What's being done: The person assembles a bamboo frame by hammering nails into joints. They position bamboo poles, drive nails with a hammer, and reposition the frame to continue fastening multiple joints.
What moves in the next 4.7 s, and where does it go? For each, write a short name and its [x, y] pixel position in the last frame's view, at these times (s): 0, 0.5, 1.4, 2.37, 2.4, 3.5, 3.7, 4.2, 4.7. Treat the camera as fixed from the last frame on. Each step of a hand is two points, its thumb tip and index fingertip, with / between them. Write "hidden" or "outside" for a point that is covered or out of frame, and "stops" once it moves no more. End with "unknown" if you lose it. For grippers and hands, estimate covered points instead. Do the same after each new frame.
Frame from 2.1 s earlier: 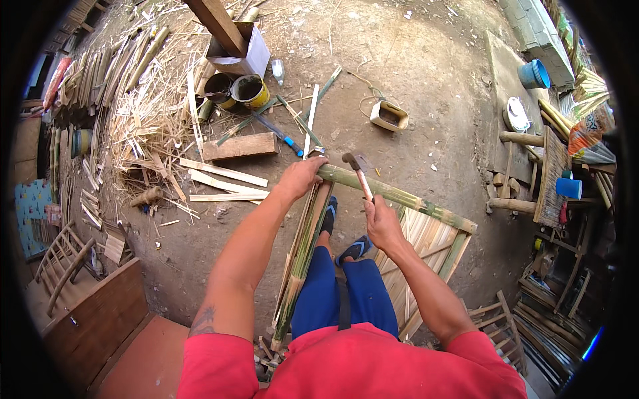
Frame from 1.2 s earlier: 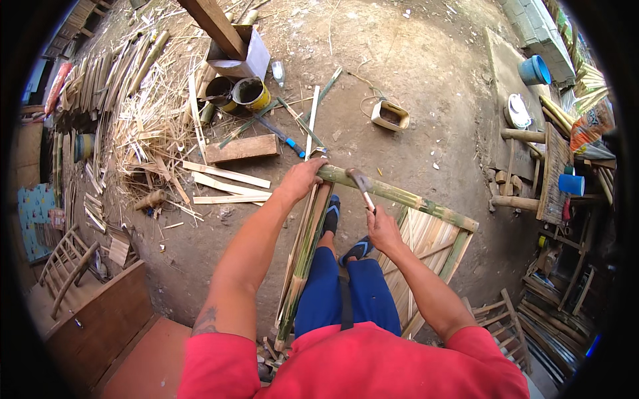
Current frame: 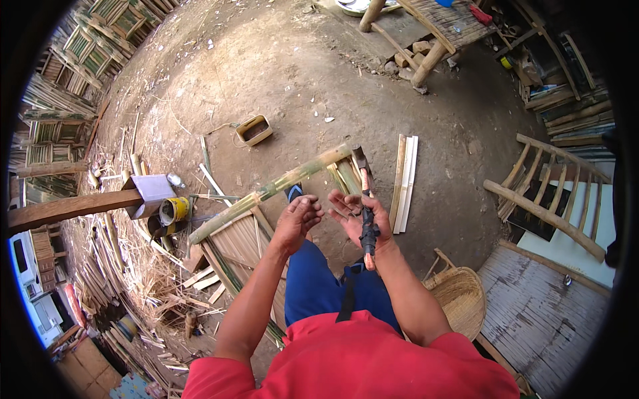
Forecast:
claw hammer: [365, 192] [302, 119] [289, 134] [300, 133] [302, 133] [422, 234] [414, 246] [406, 239] [434, 245]
tan split bamboo slat: [397, 182] [397, 182] [397, 182] [397, 182] [397, 182] [397, 182] [397, 182] [387, 182] [412, 188]
bunch of nails: hidden hidden hidden hidden hidden [404, 182] [406, 187] [409, 201] [411, 213]
left hand: [303, 198]/[313, 198] [259, 137]/[261, 140] [256, 133]/[255, 135] [265, 133]/[260, 137] [264, 132]/[259, 136] [402, 184]/[400, 185] [400, 202]/[397, 202] [392, 205]/[383, 203] [417, 203]/[417, 201]
right hand: [364, 197]/[351, 199] [294, 122]/[297, 124] [282, 139]/[285, 139] [295, 136]/[298, 140] [297, 137]/[300, 140] [416, 234]/[416, 240] [409, 248]/[409, 252] [402, 242]/[400, 244] [429, 246]/[425, 253]

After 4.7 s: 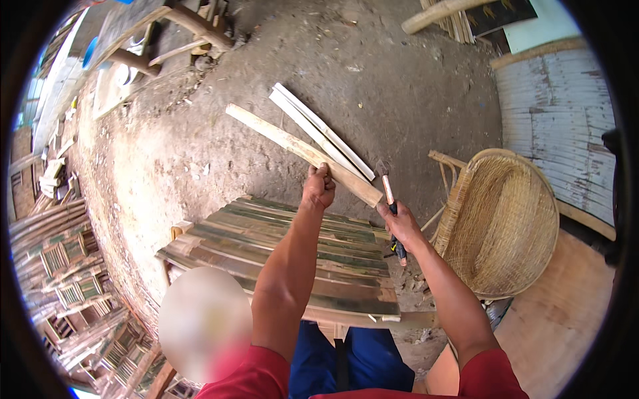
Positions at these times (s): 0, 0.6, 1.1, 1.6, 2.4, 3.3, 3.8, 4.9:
claw hammer: [389, 196] [380, 273] [411, 276] [402, 280] [427, 302] [423, 321] [436, 363] [420, 314]
tan split bamboo slat: [305, 152] [247, 359] [356, 368] [358, 363] [361, 384] [363, 374] [362, 371] [361, 369]
bunch of nails: [329, 183] [270, 358] [378, 364] [376, 356] [381, 353] hidden hidden hidden
left hand: [323, 163]/[320, 162] [238, 349]/[248, 345] [343, 364]/[355, 358] [348, 359]/[358, 351] [385, 359]/[380, 348] [373, 333]/[368, 334] [378, 328]/[369, 332] [370, 325]/[367, 320]
right hand: [380, 206]/[387, 215] [366, 295]/[375, 287] [404, 290]/[407, 286] [393, 296]/[398, 284] [423, 317]/[424, 306] [435, 331]/[437, 322] [441, 374]/[437, 364] [433, 324]/[437, 314]

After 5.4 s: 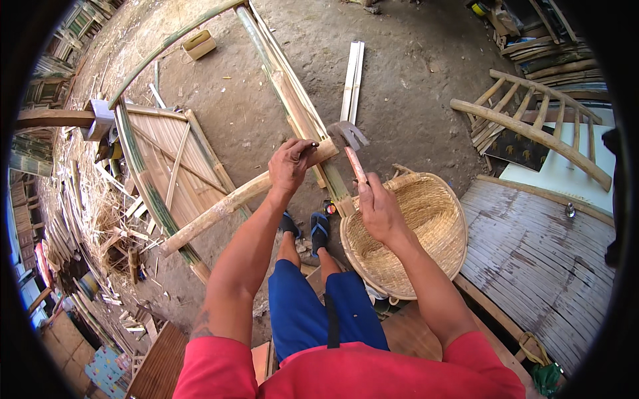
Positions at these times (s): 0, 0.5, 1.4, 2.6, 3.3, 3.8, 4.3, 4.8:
claw hammer: [354, 160] [352, 177] [369, 194] [343, 160] [372, 211] [346, 160] [380, 183] [381, 197]
left hand: [313, 148]/[312, 144] [314, 151]/[313, 146] [317, 171]/[310, 148] [321, 168]/[310, 147] [322, 170]/[310, 150] [322, 168]/[309, 149] [347, 193]/[339, 178] [344, 207]/[338, 202]
right hand: [362, 189]/[361, 186] [349, 190]/[351, 188] [368, 215]/[368, 214] [349, 195]/[353, 194] [350, 197]/[353, 190] [343, 193]/[349, 186] [388, 168]/[378, 178] [391, 181]/[383, 190]

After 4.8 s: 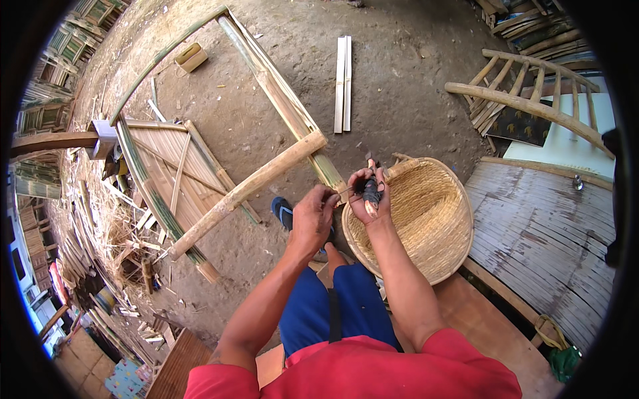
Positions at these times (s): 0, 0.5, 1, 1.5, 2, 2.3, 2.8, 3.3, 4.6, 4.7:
claw hammer: [371, 182] [353, 170] [348, 183] [355, 180] [356, 169] [356, 166] [330, 155] [387, 221] [254, 221] [229, 229]
tan split bamboo slat: [248, 189] [246, 189] [247, 189] [247, 188] [248, 188] [247, 187] [246, 189] [246, 192] [228, 206] [228, 206]
bunch of nails: [358, 190] hidden hidden hidden hidden hidden hidden hidden [247, 230] [228, 244]
left hand: [333, 194]/[327, 190] [300, 154]/[296, 149] [301, 156]/[297, 152] [300, 148]/[302, 144] [308, 143]/[309, 133] [310, 147]/[311, 136] [310, 150]/[306, 138] [303, 165]/[290, 151] [252, 244]/[244, 239] [230, 255]/[223, 251]
right hand: [381, 165]/[372, 175] [354, 199]/[353, 197] [342, 188]/[347, 188] [355, 200]/[358, 205] [359, 193]/[357, 199] [352, 190]/[348, 182] [339, 182]/[345, 186] [337, 183]/[344, 185] [249, 209]/[247, 223] [224, 218]/[222, 233]

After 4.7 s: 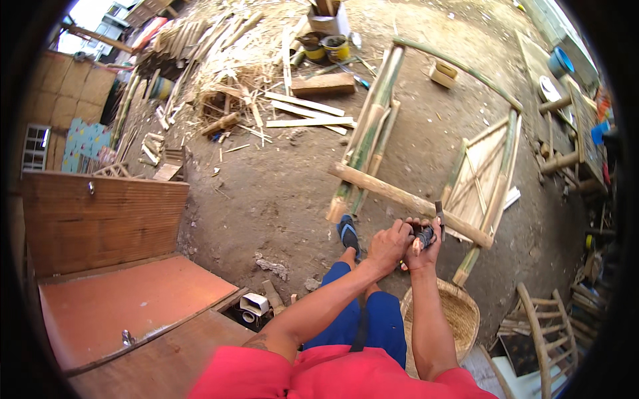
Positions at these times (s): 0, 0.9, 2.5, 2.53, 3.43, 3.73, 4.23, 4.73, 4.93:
claw hammer: [431, 227] [384, 200] [365, 168] [366, 166] [377, 162] [363, 183] [367, 182] [373, 192] [372, 182]
left hand: [408, 239]/[407, 230] [328, 165]/[328, 162] [325, 187]/[324, 190] [325, 186]/[324, 189] [340, 163]/[338, 159] [338, 164]/[337, 160] [337, 165]/[336, 161] [337, 149]/[338, 147] [343, 159]/[346, 155]
right hand: [435, 219]/[426, 224] [375, 214]/[386, 215] [359, 185]/[372, 173] [359, 185]/[372, 173] [371, 176]/[377, 171] [363, 194]/[367, 190] [364, 198]/[371, 201] [373, 206]/[379, 208] [371, 198]/[377, 201]

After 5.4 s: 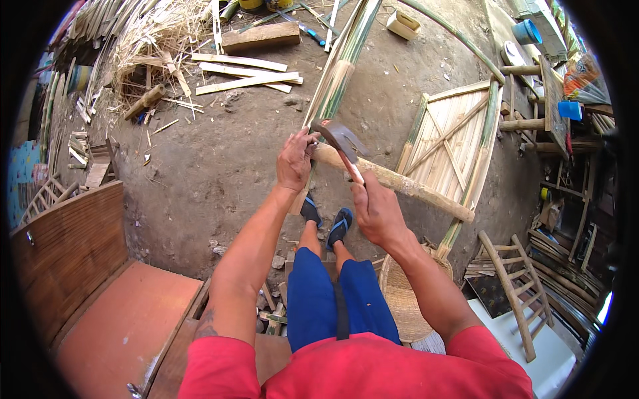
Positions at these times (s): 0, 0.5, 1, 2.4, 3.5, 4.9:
claw hammer: [347, 160] [339, 169] [340, 135] [345, 151] [341, 163] [376, 179]
left hand: [311, 144]/[312, 139] [312, 146]/[314, 134] [308, 149]/[297, 139] [303, 143]/[295, 136] [300, 143]/[295, 136] [298, 181]/[298, 171]
right hand: [356, 190]/[361, 187] [352, 188]/[360, 183] [338, 157]/[349, 156] [353, 179]/[361, 173] [354, 173]/[360, 173] [365, 189]/[358, 194]

